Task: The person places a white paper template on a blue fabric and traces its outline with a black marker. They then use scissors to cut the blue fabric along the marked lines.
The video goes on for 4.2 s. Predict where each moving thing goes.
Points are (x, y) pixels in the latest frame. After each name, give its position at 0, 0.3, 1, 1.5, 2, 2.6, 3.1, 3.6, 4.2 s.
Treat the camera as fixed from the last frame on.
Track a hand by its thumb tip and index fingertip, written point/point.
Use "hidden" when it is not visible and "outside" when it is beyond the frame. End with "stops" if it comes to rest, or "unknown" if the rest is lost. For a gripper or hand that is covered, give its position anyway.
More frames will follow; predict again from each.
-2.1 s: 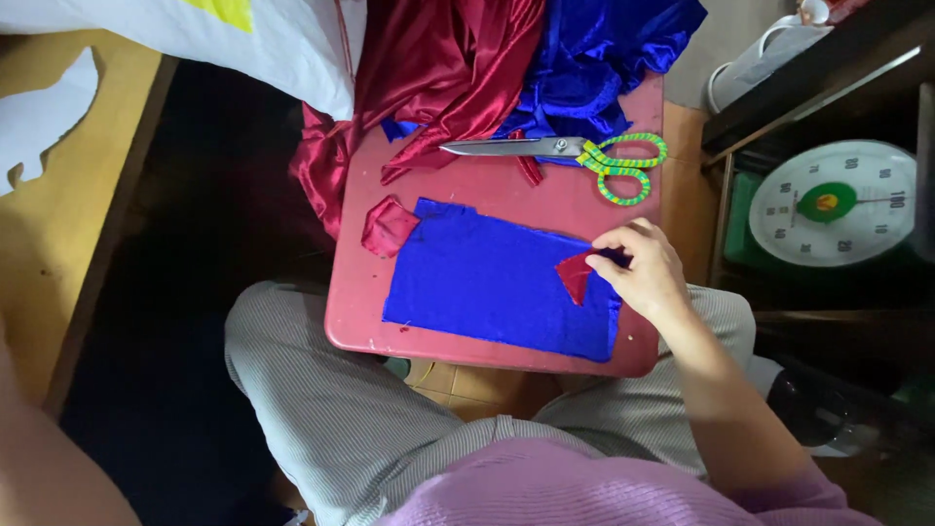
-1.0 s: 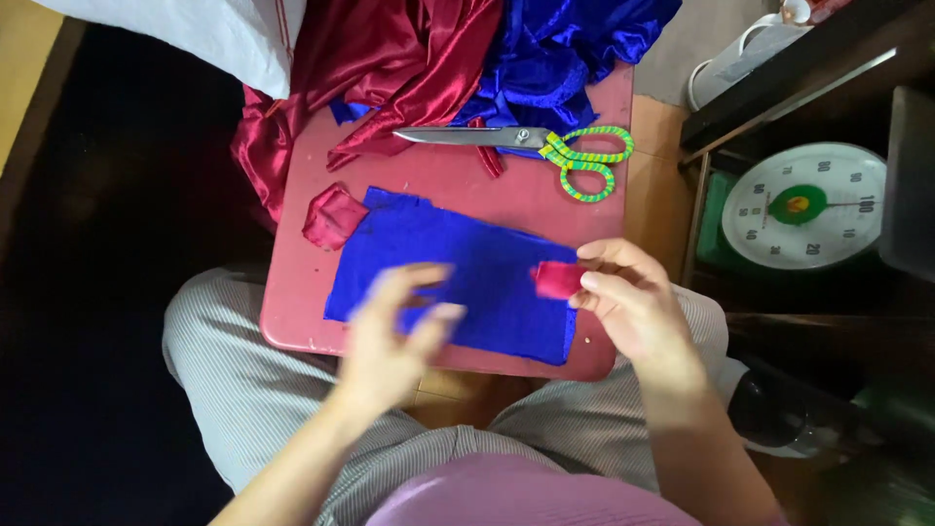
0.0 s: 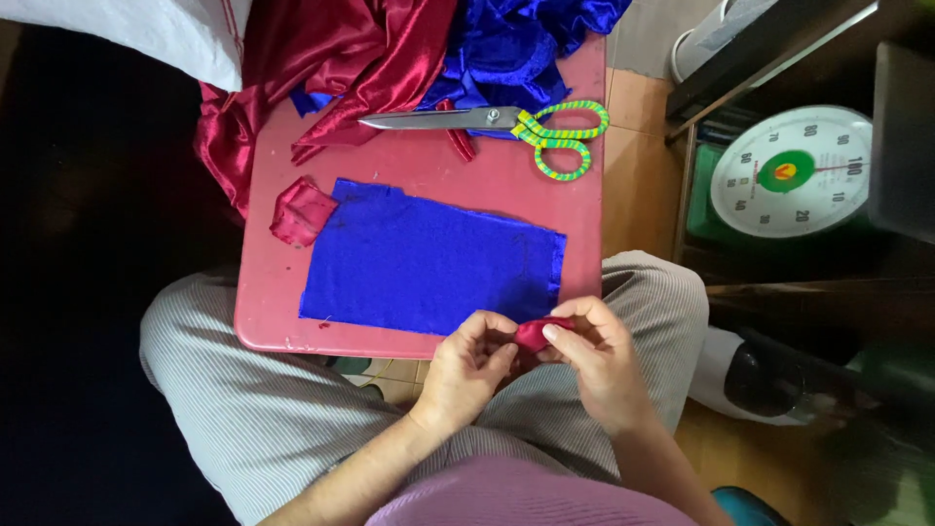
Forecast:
small red satin piece: (536, 333) (531, 323) (534, 305) (537, 301) (499, 304) (501, 295) (536, 305) (591, 319) (591, 316)
narrow red satin scrap: hidden hidden hidden hidden (558, 271) (520, 180) stops
left hand: (514, 348)/(514, 330) (505, 321)/(507, 313) (525, 326)/(522, 318) (525, 320)/(525, 319) (494, 303)/(495, 298) (498, 302)/(501, 277) (543, 339)/(547, 304) (502, 224)/(507, 216) (509, 232)/(512, 223)
right hand: (546, 330)/(552, 315) (547, 322)/(553, 298) (544, 330)/(546, 289) (537, 313)/(549, 286) (569, 267)/(571, 249) (560, 263)/(553, 255) (547, 312)/(537, 299) (597, 312)/(595, 297) (594, 308)/(596, 302)

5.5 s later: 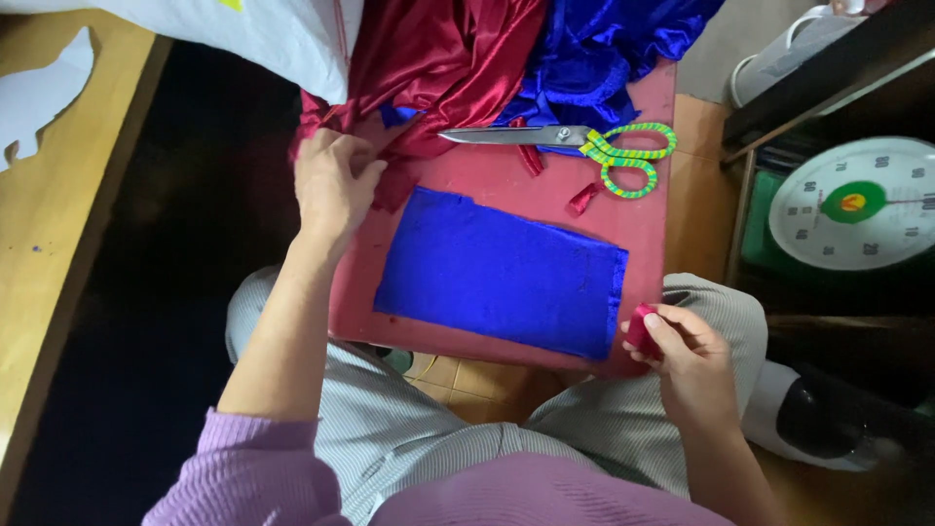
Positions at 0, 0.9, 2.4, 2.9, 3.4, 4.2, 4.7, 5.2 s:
small red satin piece: (641, 330) (641, 315) (627, 282) (654, 277) (633, 280) (631, 281) (617, 266) (604, 257)
left hand: (384, 167)/(374, 157) (584, 248)/(583, 242) (587, 250)/(593, 245) (588, 257)/(603, 251) (595, 251)/(602, 250) (596, 250)/(604, 250) (584, 253)/(592, 251) (580, 256)/(585, 254)
right hand: (649, 318)/(642, 312) (649, 315)/(651, 301) (638, 269)/(635, 265) (670, 271)/(668, 263) (650, 266)/(642, 264) (649, 269)/(643, 266) (631, 254)/(624, 252) (620, 255)/(615, 247)

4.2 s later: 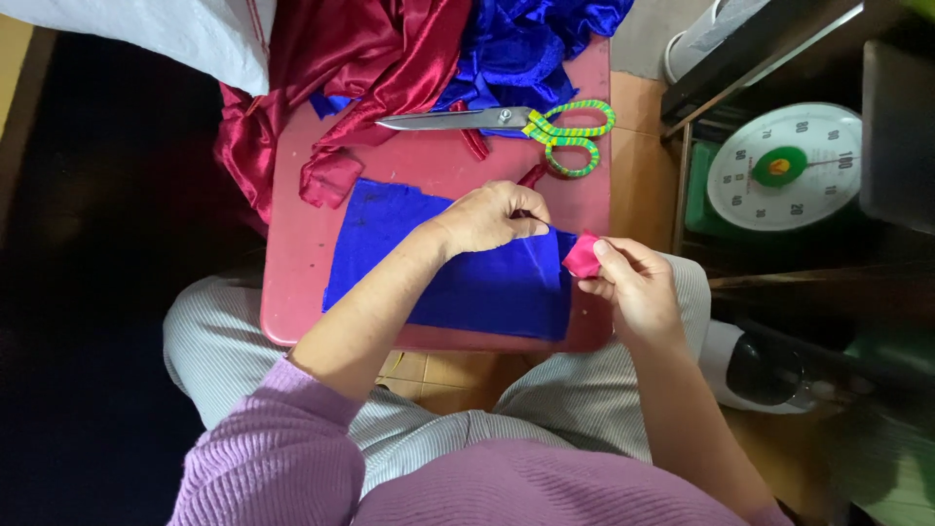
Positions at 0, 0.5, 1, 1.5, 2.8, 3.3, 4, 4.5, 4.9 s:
small red satin piece: (581, 257) (567, 244) (554, 236) (580, 246) (572, 249) (551, 249) (561, 246) (559, 241) (574, 233)
left hand: (545, 229)/(553, 229) (533, 234)/(541, 232) (529, 237)/(535, 235) (510, 210)/(515, 201) (520, 250)/(548, 224) (508, 271)/(511, 246) (557, 260)/(557, 237) (545, 275)/(538, 264) (538, 238)/(537, 239)
right hand: (597, 244)/(591, 242) (579, 231)/(573, 229) (569, 233)/(563, 225) (584, 249)/(581, 236) (582, 255)/(571, 245) (564, 255)/(554, 256) (566, 251)/(568, 224) (559, 244)/(559, 207) (564, 244)/(572, 202)

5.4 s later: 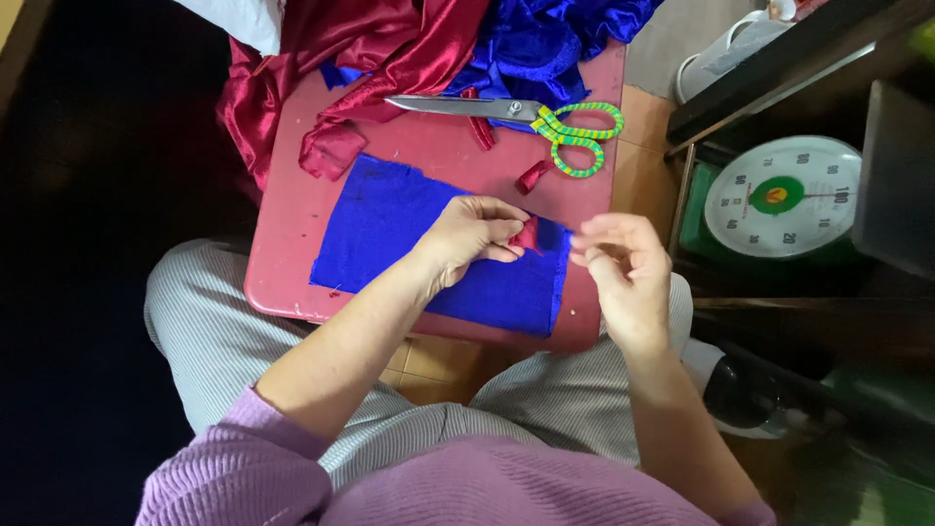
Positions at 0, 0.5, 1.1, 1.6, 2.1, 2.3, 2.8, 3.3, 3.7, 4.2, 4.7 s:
small red satin piece: (524, 234) (547, 255) (558, 252) (550, 247) (548, 244) (549, 239) (550, 250) (554, 242) stops
left hand: (520, 226)/(526, 219) (532, 220)/(547, 200) (510, 207)/(521, 188) (482, 248)/(495, 235) (521, 290)/(529, 287) (525, 238)/(536, 217) (549, 239)/(551, 231) (544, 227)/(544, 226) (541, 225)/(540, 224) (537, 283)/(540, 264) (542, 284)/(541, 271)
right hand: (583, 252)/(589, 224) (553, 250)/(550, 234) (569, 245)/(563, 230) (560, 236)/(561, 211) (557, 234)/(560, 215) (561, 230)/(567, 209) (567, 246)/(573, 228) (569, 236)/(576, 219) (566, 235)/(575, 215) (565, 237)/(572, 215) (572, 229)/(574, 209)

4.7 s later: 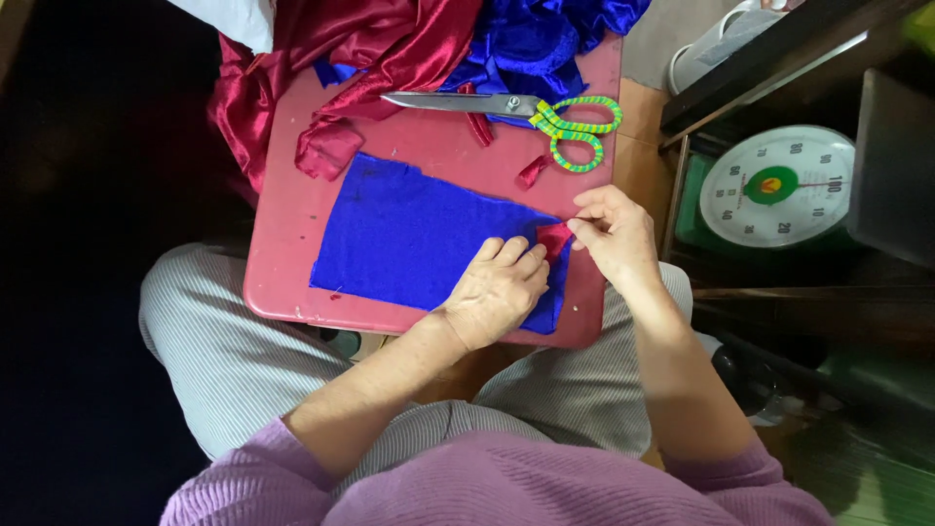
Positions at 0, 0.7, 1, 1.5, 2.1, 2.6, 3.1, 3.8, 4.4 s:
small red satin piece: (554, 238) (565, 241) (571, 239) (571, 232) (556, 239) (557, 252) (566, 255) (555, 241) (551, 230)
left hand: (546, 281)/(544, 268) (561, 234)/(567, 226) (571, 249)/(579, 218) (572, 232)/(561, 224) (506, 243)/(503, 236) (524, 259)/(529, 228) (548, 258)/(555, 246) (507, 284)/(513, 285) (530, 271)/(543, 259)
right hand: (574, 224)/(575, 204) (578, 222)/(583, 196) (580, 240)/(588, 206) (571, 247)/(576, 211) (563, 254)/(564, 216) (555, 260)/(549, 218) (571, 257)/(559, 230) (556, 249)/(543, 220) (547, 236)/(536, 203)

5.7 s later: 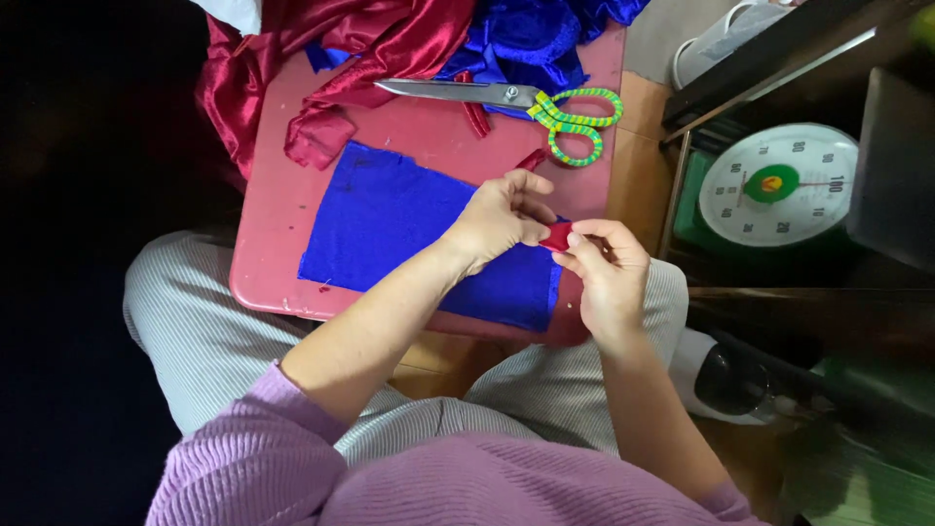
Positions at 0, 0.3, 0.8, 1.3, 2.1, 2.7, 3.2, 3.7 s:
left hand: (548, 236)/(549, 191) (543, 225)/(552, 201) (550, 241)/(564, 238) (536, 288)/(535, 285) (544, 264)/(521, 261) (546, 253)/(526, 253) (531, 248)/(518, 253) (528, 251)/(513, 247)
right hand: (572, 236)/(575, 229) (566, 240)/(570, 228) (569, 216)/(563, 219) (563, 216)/(551, 226) (566, 231)/(555, 227) (564, 231)/(555, 228) (562, 232)/(555, 228) (564, 238)/(560, 210)

